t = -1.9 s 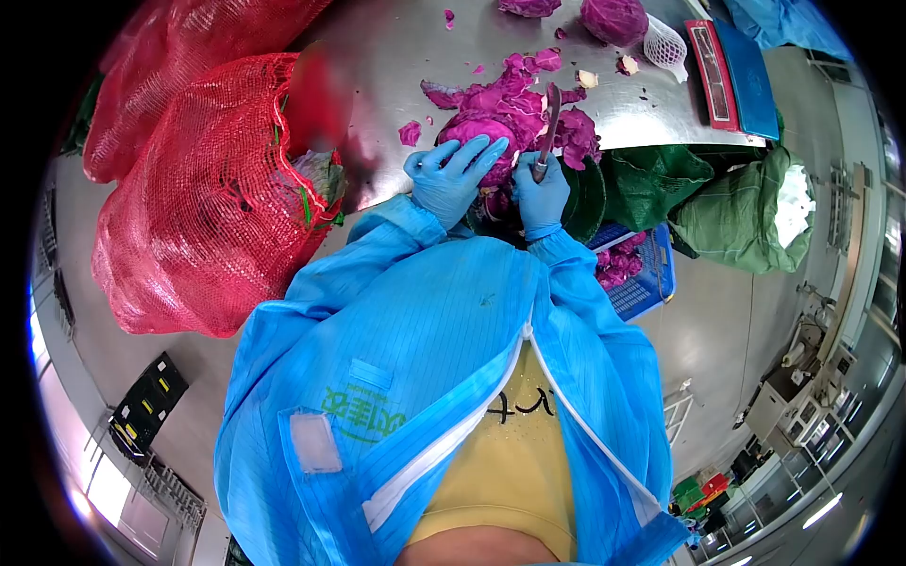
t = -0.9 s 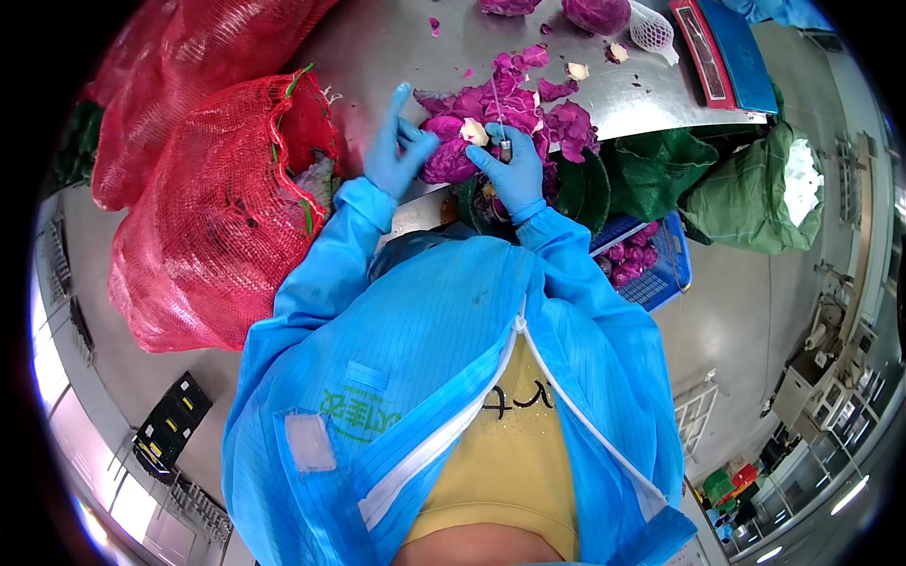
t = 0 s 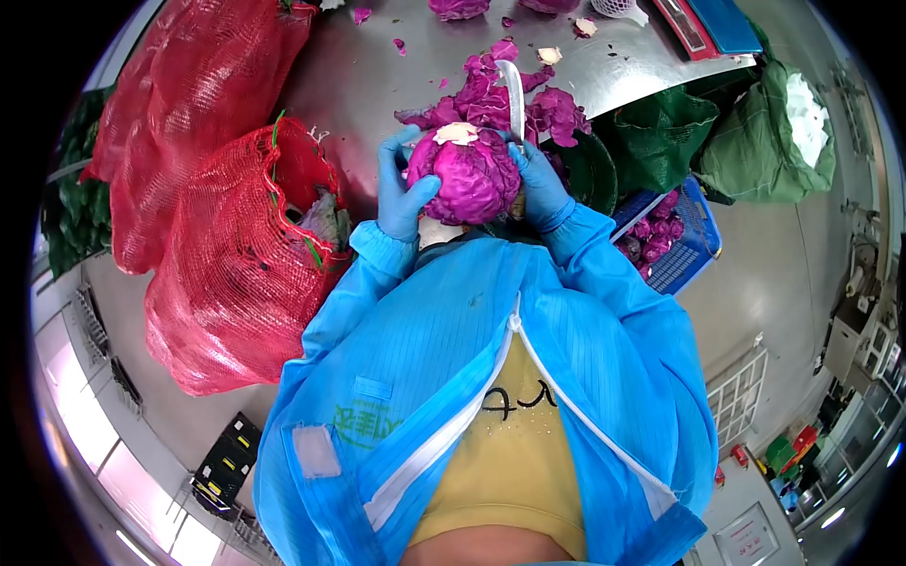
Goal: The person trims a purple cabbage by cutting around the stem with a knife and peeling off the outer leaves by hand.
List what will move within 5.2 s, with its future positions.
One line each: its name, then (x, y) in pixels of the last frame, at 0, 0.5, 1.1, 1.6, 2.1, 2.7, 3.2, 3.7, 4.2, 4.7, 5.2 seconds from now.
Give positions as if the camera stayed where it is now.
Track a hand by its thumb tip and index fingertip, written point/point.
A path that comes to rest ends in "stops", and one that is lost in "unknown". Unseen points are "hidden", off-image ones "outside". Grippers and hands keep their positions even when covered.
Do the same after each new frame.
purple cabbage: (463, 174) (448, 177) (437, 180) (439, 179) (440, 179) (450, 169) (465, 181) (473, 186) (488, 193) (492, 201) (484, 189)
curved knife: (517, 116) (533, 166) (533, 201) (528, 202) (532, 196) (548, 185) (506, 116) (489, 144) (497, 138) (492, 150) (487, 132)
left hand: (438, 181)/(412, 127) (421, 205)/(438, 118) (412, 213)/(424, 117) unknown
right hand: (506, 145)/(487, 135) (538, 179)/(537, 154) (544, 226)/(545, 191) (541, 230)/(540, 200) (541, 213)/(554, 171) (530, 211)/(541, 187) (507, 179)/(517, 137) (519, 166)/(513, 147) (522, 177)/(518, 154) (529, 189)/(521, 166) (517, 165)/(515, 141)

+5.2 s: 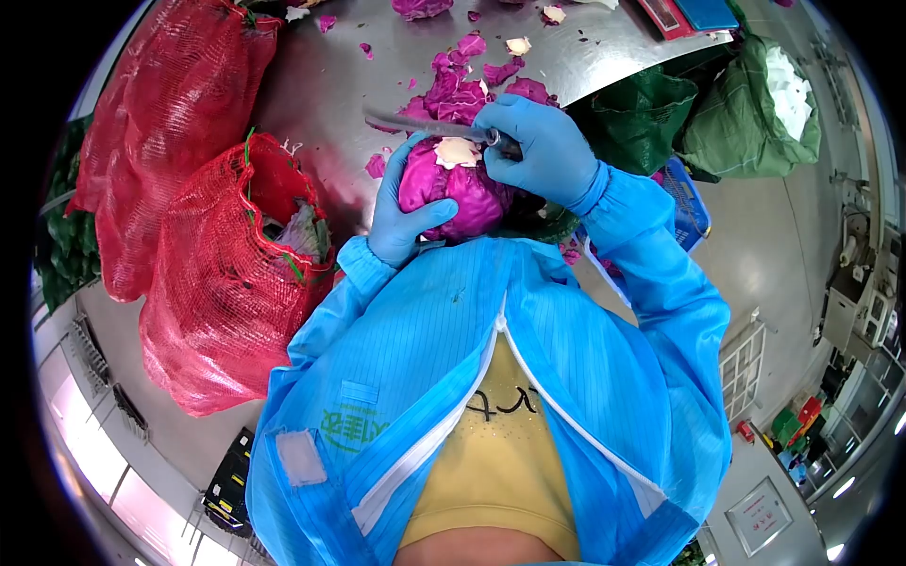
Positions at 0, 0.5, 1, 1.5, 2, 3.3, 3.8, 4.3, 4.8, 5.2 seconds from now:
purple cabbage: (456, 188) (438, 169) (442, 174) (442, 173) (436, 174) (439, 181) (436, 183) (437, 182) (429, 179) (414, 175)
curved knife: (453, 130) (467, 131) (474, 142) (566, 96) (520, 96) (466, 142) (505, 95) (489, 123) (518, 139) (540, 147)
left hand: (452, 207)/(425, 139) (471, 205)/(394, 119) (454, 202)/(402, 123) (437, 194)/(411, 117) (458, 217)/(391, 121) (442, 207)/(395, 133) (442, 217)/(393, 126) (449, 218)/(399, 126) (433, 207)/(390, 123) (395, 196)/(383, 122)
right hand: (487, 161)/(483, 137) (490, 147)/(495, 136) (501, 150)/(500, 135) (519, 128)/(526, 113) (491, 156)/(513, 140) (498, 151)/(501, 144) (490, 162)/(491, 142) (497, 154)/(507, 141) (509, 157)/(519, 131) (557, 174)/(550, 147)

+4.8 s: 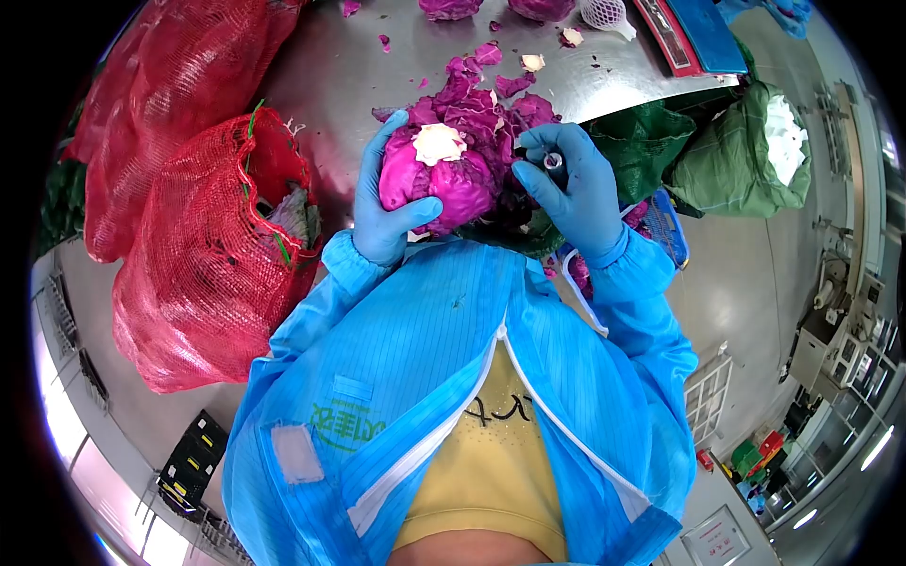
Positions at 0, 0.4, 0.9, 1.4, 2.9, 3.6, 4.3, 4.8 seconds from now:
purple cabbage: (437, 178) (423, 172) (426, 171) (423, 168) (409, 163) stops
curved knife: (529, 153) (547, 163) (539, 178) (541, 168) (523, 162) stops
left hand: (439, 206)/(406, 117) (404, 190)/(399, 115) (423, 207)/(390, 108) (433, 206)/(384, 110) (442, 204)/(360, 111) stops
right hand: (518, 169)/(531, 145) (559, 191)/(557, 165) (564, 202)/(561, 172) (554, 194)/(557, 169) (538, 190)/(551, 188) (535, 185)/(549, 178) stops

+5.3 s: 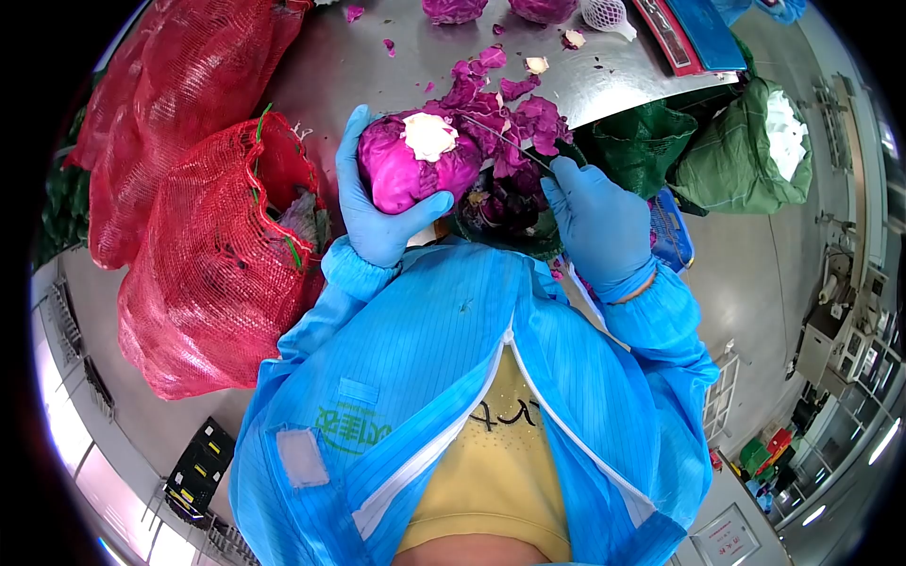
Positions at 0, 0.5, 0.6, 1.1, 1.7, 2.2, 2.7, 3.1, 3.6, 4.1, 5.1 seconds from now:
purple cabbage: (418, 163) (418, 164) (418, 164) (414, 166) (416, 164) (417, 166) (422, 182) (431, 189) (443, 200) (485, 228) (478, 233)
curved knife: (534, 158) (534, 161) (533, 158) (531, 163) (533, 162) (533, 164) (542, 180) (549, 198) (572, 175) (575, 238) (567, 195)
left hand: (452, 200)/(367, 112) (452, 202)/(368, 112) (450, 203)/(368, 112) (440, 209)/(364, 114) (442, 208)/(368, 111) (445, 208)/(370, 113) (429, 224)/(386, 120) (427, 231)/(397, 120) (414, 226)/(425, 135) (467, 259)/(463, 174) (488, 272)/(425, 184)
right hand: (548, 183)/(563, 179) (547, 185)/(560, 180) (551, 184)/(561, 180) (551, 192)/(560, 183) (552, 188)/(563, 183) (547, 192)/(557, 183) (560, 209)/(565, 201) (566, 232)/(568, 222) (558, 225)/(573, 193) (552, 253)/(552, 227) (534, 228)/(549, 193)

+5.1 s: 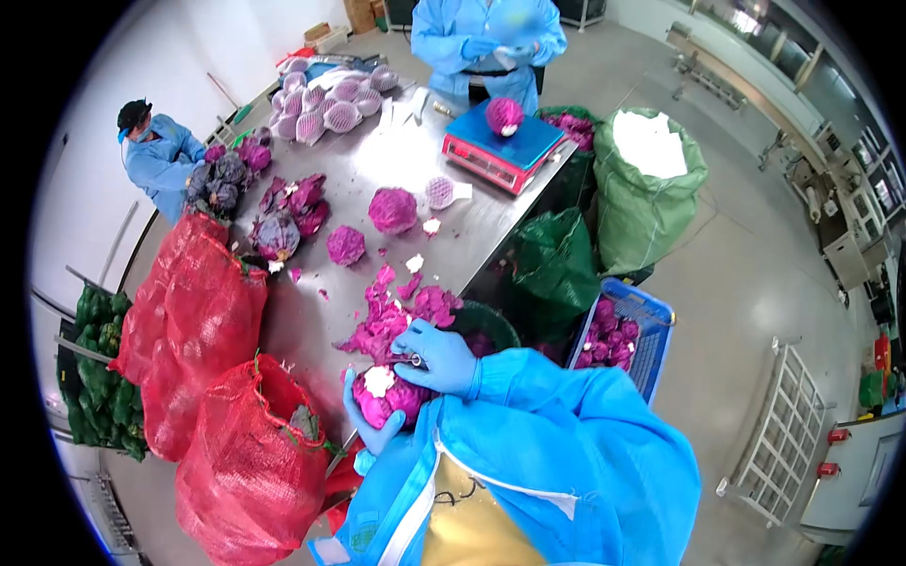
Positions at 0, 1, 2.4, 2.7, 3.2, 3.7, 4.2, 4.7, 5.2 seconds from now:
purple cabbage: (388, 395) (391, 419) (401, 427) (401, 429) (401, 426) (407, 415) (407, 407) (404, 406) (402, 416)
curved knife: (411, 344) (389, 380) (431, 413) (431, 415) (427, 410) (369, 387) (368, 337) (398, 333) (416, 341)
left hand: (399, 417)/(348, 376) (374, 418)/(392, 369) (364, 432)/(378, 390) (368, 436)/(380, 391) (362, 431)/(380, 388) (361, 411)/(385, 383) (358, 394)/(391, 376) (358, 387)/(388, 371) (358, 407)/(390, 388)
right hand: (398, 374)/(398, 349) (380, 404)/(365, 384) (453, 408)/(450, 399) (455, 408)/(448, 402) (453, 404)/(448, 398) (392, 405)/(378, 384) (382, 368)/(386, 359) (405, 356)/(405, 350) (416, 368)/(415, 366)

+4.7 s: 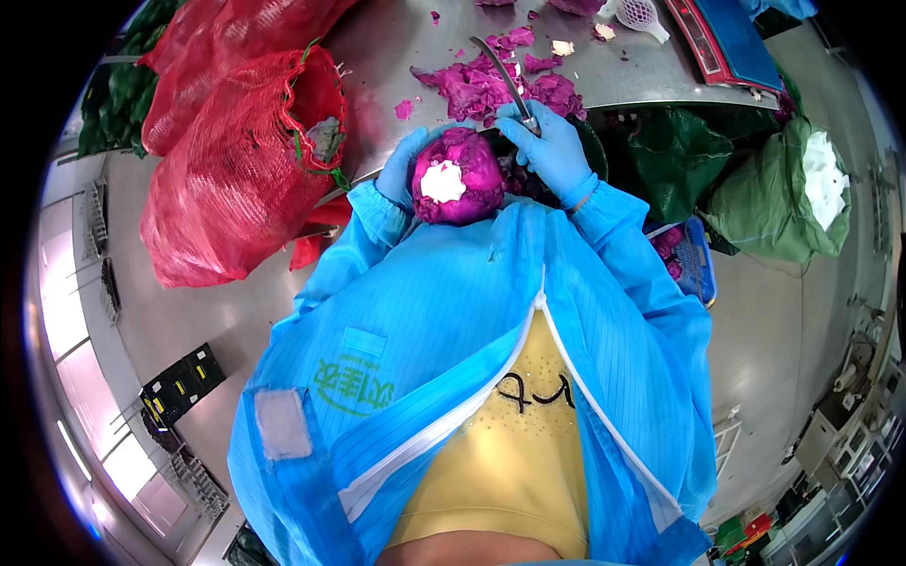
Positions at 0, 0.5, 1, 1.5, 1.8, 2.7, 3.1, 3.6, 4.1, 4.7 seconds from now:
purple cabbage: (457, 175) (445, 185) (421, 150) (425, 148) (430, 147) (444, 160) (433, 170) (439, 171) (436, 180) (437, 184)
curved knife: (514, 93) (525, 117) (540, 118) (490, 79) (500, 75) (506, 98) (539, 93) (501, 123) (472, 137) (464, 152)
left hand: (418, 124)/(465, 126) (400, 146)/(452, 146) (399, 131)/(438, 119) (419, 109)/(457, 96) (422, 110)/(455, 104) (412, 122)/(472, 111) (388, 133)/(470, 115) (398, 130)/(474, 119) (387, 147)/(467, 131) (389, 148)/(460, 133)
right hand: (504, 122)/(505, 117) (504, 144)/(501, 142) (520, 146)/(516, 142) (461, 123)/(469, 108) (471, 115)/(476, 111) (495, 140)/(499, 143) (507, 121)/(508, 129) (486, 159)/(487, 144) (481, 173)/(487, 156) (483, 182)/(487, 167)

